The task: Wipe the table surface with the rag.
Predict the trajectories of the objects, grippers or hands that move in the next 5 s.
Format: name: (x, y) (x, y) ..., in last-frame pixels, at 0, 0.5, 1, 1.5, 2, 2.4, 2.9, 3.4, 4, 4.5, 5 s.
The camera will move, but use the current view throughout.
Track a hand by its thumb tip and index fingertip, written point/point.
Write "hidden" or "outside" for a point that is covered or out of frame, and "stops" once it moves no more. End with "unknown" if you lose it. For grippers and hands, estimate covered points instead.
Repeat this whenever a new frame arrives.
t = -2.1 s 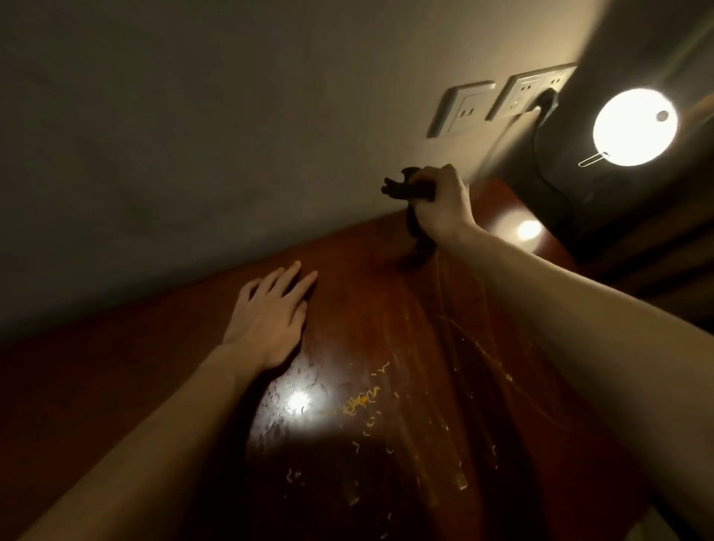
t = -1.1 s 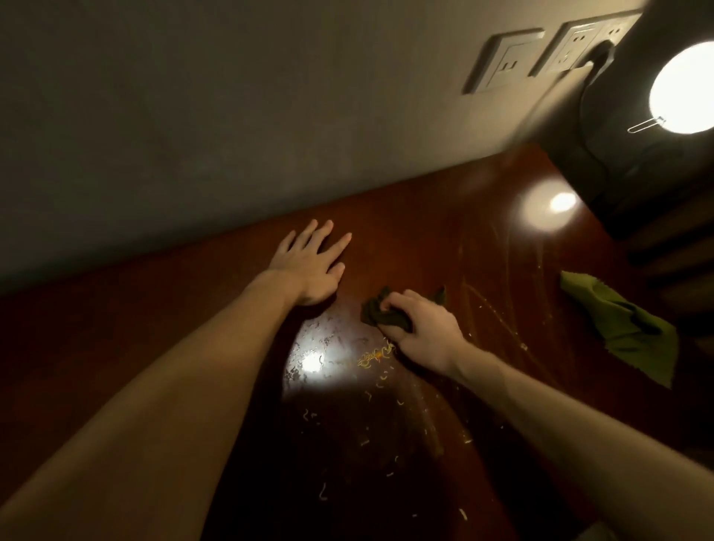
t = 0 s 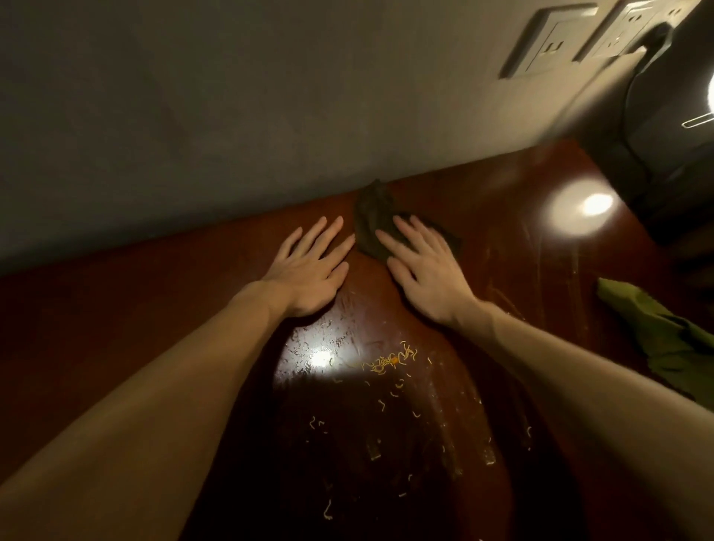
dark olive rag: (390, 223) (377, 238) (356, 260) (345, 239) (346, 279) (332, 370) (319, 386) (374, 305) (412, 347) (355, 363) (319, 398)
yellow food crumbs: (392, 361) (392, 361) (392, 361) (392, 361) (392, 361) (378, 476) (372, 490) (383, 498) (383, 498) (383, 498) (367, 504)
left hand: (346, 260)/(353, 230) (348, 264)/(343, 224) (300, 273)/(306, 251) (295, 271)/(293, 238) (293, 283)/(295, 250) (292, 318)/(290, 276) (281, 311)/(292, 278) (300, 320)/(295, 276) (302, 323)/(293, 276) (291, 324)/(289, 271) (266, 362)/(274, 312)
right hand: (390, 259)/(378, 232) (368, 253)/(370, 222) (350, 276)/(334, 247) (334, 257)/(323, 230) (322, 286)/(320, 253) (309, 400)/(304, 353) (298, 410)/(280, 373) (349, 301)/(349, 265) (385, 330)/(409, 298) (340, 378)/(327, 337) (306, 423)/(287, 382)

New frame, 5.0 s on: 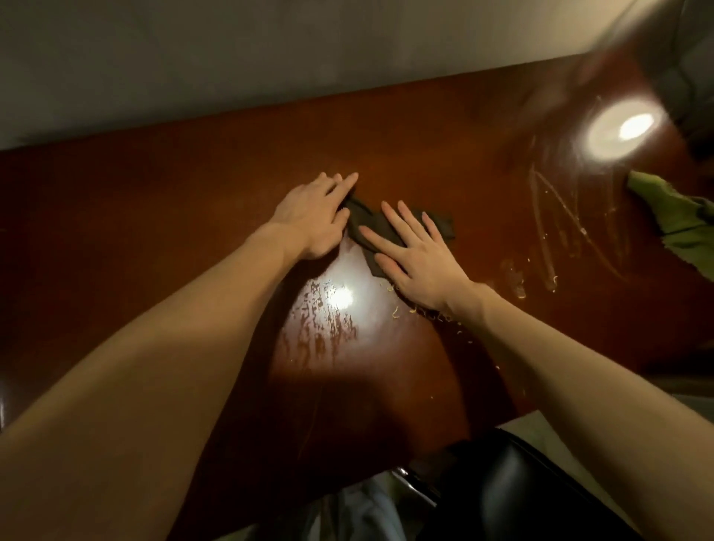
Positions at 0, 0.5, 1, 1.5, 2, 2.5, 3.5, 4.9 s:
dark olive rag: (390, 234) (389, 252) (390, 245) (422, 243) (492, 252) (511, 285) (541, 346) (591, 264)
yellow food crumbs: (424, 315) (415, 351) (474, 352) stops
left hand: (349, 205)/(354, 169) (344, 261)/(341, 224) (344, 261)/(341, 227) (346, 261)/(342, 227) (403, 256)/(408, 222) (404, 258)/(417, 216) (402, 260)/(417, 219) (423, 258)/(432, 221)
right hand: (380, 252)/(365, 223) (375, 268)/(367, 236) (371, 251)/(369, 219) (419, 241)/(398, 214) (486, 244)/(473, 216) (509, 276)/(500, 250) (558, 374)/(554, 340) (633, 262)/(633, 227)

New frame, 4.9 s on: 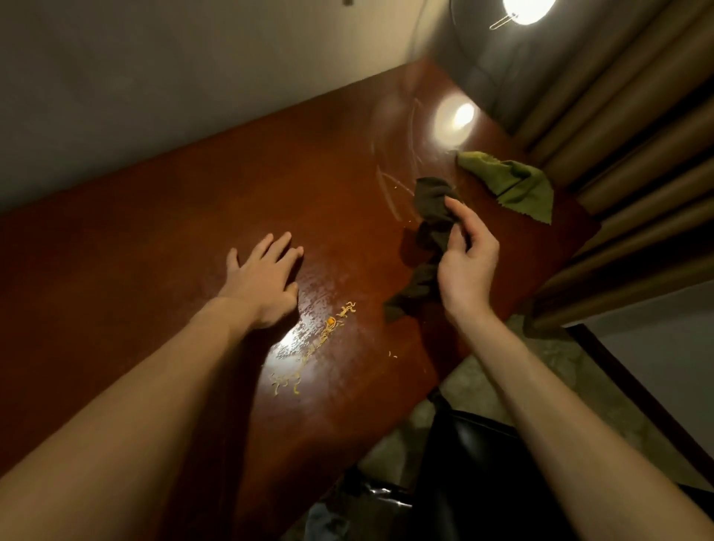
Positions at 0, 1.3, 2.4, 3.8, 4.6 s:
dark olive rag: (430, 240) (312, 338) (306, 336) (250, 334) (280, 269)
yellow food crumbs: (326, 329) (286, 353) (279, 368) (244, 404) (236, 424)
left hand: (298, 279)/(299, 242) (268, 283)/(301, 239) (217, 350)/(222, 321) (203, 344)/(215, 319) (183, 352)/(180, 312)
right hand: (457, 229)/(447, 200) (334, 342)/(320, 304) (326, 337)/(305, 321) (290, 346)/(251, 337) (297, 292)/(279, 240)

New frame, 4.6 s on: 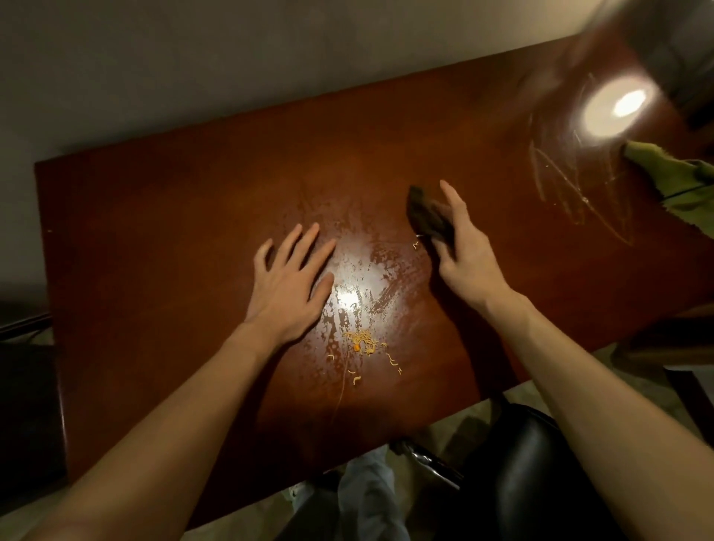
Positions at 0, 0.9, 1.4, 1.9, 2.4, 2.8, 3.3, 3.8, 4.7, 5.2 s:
dark olive rag: (427, 220) (410, 256) (390, 322) (377, 336) (421, 270) (436, 239) (455, 234) (475, 199) (548, 85) (556, 64)
yellow food crumbs: (361, 345) (361, 345) (360, 353) (354, 363) (343, 351) stops
left hand: (330, 271)/(330, 237) (324, 272)/(324, 239) (326, 273)/(324, 239) (326, 273)/(325, 240) (414, 274)/(413, 257) (400, 199)/(403, 216) (422, 163)/(434, 180) (448, 174)/(428, 177) (538, 35)/(556, 37) (592, 6)/(576, 17)
right hand: (436, 245)/(437, 191) (418, 265)/(404, 240) (430, 321)/(404, 282) (407, 367)/(393, 313) (444, 234)/(437, 225) (430, 261)/(448, 237) (483, 237)/(467, 217) (518, 172)/(518, 194) (638, 80)/(619, 76) (604, 58)/(606, 51)

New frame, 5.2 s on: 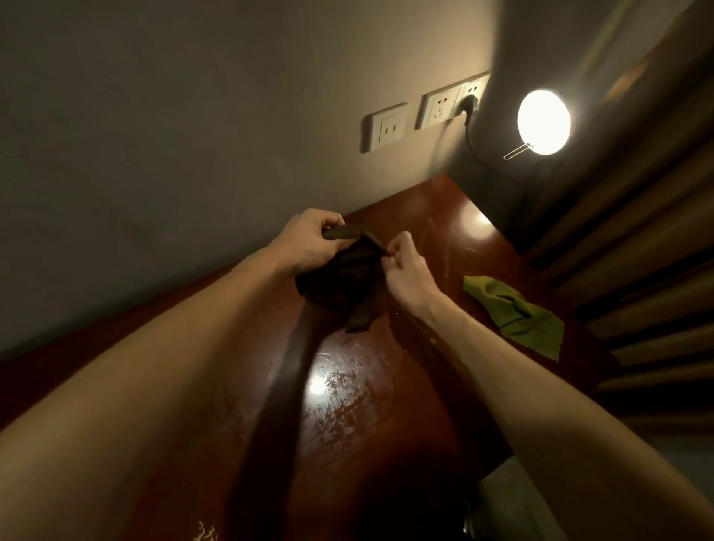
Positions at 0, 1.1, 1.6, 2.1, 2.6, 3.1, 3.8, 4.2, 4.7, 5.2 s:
dark olive rag: (345, 273) (384, 243) (378, 245) (368, 251) (364, 252) (366, 254) (416, 236) (431, 207) (451, 202) (468, 221)
left hand: (355, 236)/(342, 248) (377, 275)/(364, 262) (331, 273)/(318, 250) (344, 283)/(317, 250) (340, 277)/(317, 248) (340, 277)/(317, 249) (378, 260)/(366, 224) (375, 265)/(379, 213) (370, 265)/(378, 213) (458, 268)/(465, 246)
right hand: (387, 257)/(387, 253) (405, 222)/(395, 210) (354, 243)/(357, 220) (349, 243)/(348, 222) (346, 247)/(346, 222) (348, 248)/(345, 231) (395, 232)/(401, 217) (411, 200)/(417, 187) (429, 197)/(435, 184) (446, 218)/(449, 203)

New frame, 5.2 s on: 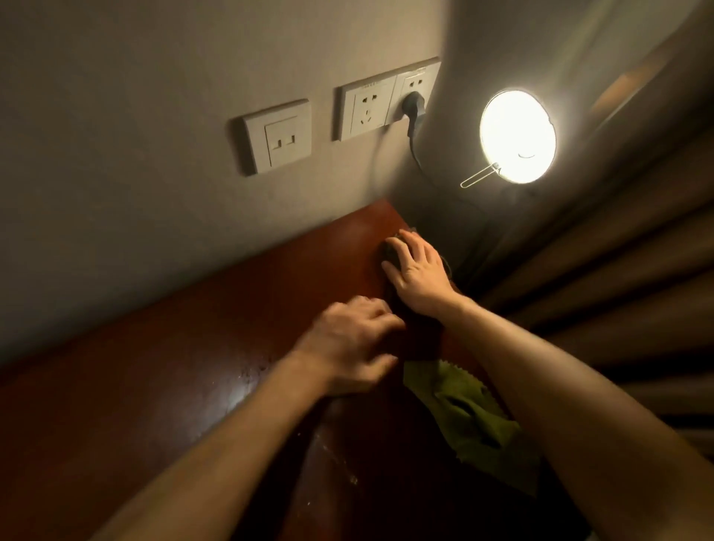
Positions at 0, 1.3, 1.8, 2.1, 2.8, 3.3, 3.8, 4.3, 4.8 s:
dark olive rag: (414, 268) (391, 295) (387, 295) (370, 350) (413, 294) (384, 333) (324, 382) (298, 441) (293, 478)
green cloth with zigzag edges: (474, 422) (225, 291) (251, 301) stops
left hand: (393, 361)/(405, 322) (280, 302)/(274, 269) (286, 327)/(284, 300) (278, 327)/(278, 317) (315, 344)/(319, 317) (307, 344)/(316, 314) (289, 320)/(303, 328) (265, 364)/(290, 360) (201, 426)/(225, 386)
right hand: (383, 265)/(389, 241) (355, 292)/(359, 265) (351, 295)/(352, 267) (344, 366)/(329, 331) (378, 292)/(381, 268) (347, 338)/(346, 306) (295, 397)/(286, 360) (267, 461)/(252, 424) (262, 503)/(246, 460)

